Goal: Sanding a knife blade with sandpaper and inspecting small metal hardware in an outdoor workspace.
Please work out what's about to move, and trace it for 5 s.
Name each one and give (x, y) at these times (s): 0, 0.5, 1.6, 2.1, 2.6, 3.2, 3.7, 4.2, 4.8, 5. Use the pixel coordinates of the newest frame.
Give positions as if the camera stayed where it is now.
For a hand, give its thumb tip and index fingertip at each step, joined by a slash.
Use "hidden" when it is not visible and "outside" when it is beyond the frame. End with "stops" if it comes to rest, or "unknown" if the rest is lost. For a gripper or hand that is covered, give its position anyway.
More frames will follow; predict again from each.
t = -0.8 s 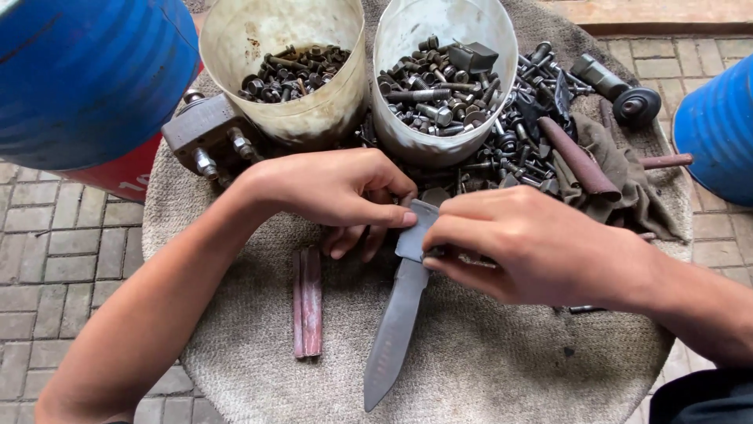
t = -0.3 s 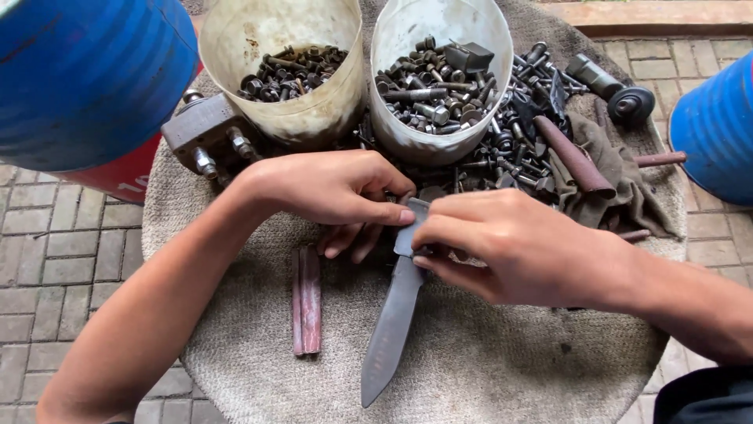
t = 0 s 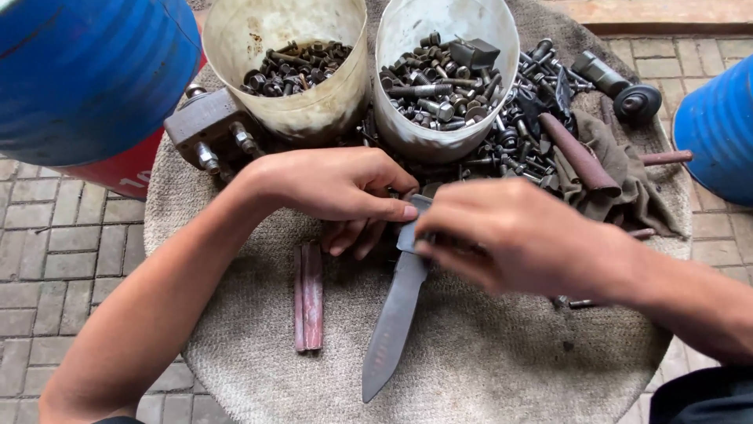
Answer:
small hex-head steel bolt: (428, 239) (431, 253) (432, 248) (436, 230) (445, 211) (430, 246) (472, 199) (455, 210) (472, 192) (474, 192)
left hand: (417, 218)/(398, 234) (418, 218)/(394, 232) (420, 219)/(389, 232) (412, 215)/(386, 233) (413, 214)/(384, 229) (413, 216)/(383, 229) (418, 219)/(383, 231) (397, 176)/(337, 163) (401, 167)/(358, 165) (402, 167)/(359, 163)
right hand: (416, 254)/(418, 239) (423, 269)/(420, 251) (422, 258)/(424, 245) (426, 241)/(423, 233) (434, 223)/(438, 211) (420, 255)/(424, 245) (468, 210)/(451, 207) (465, 218)/(454, 194) (486, 194)/(509, 177) (491, 192)/(510, 176)

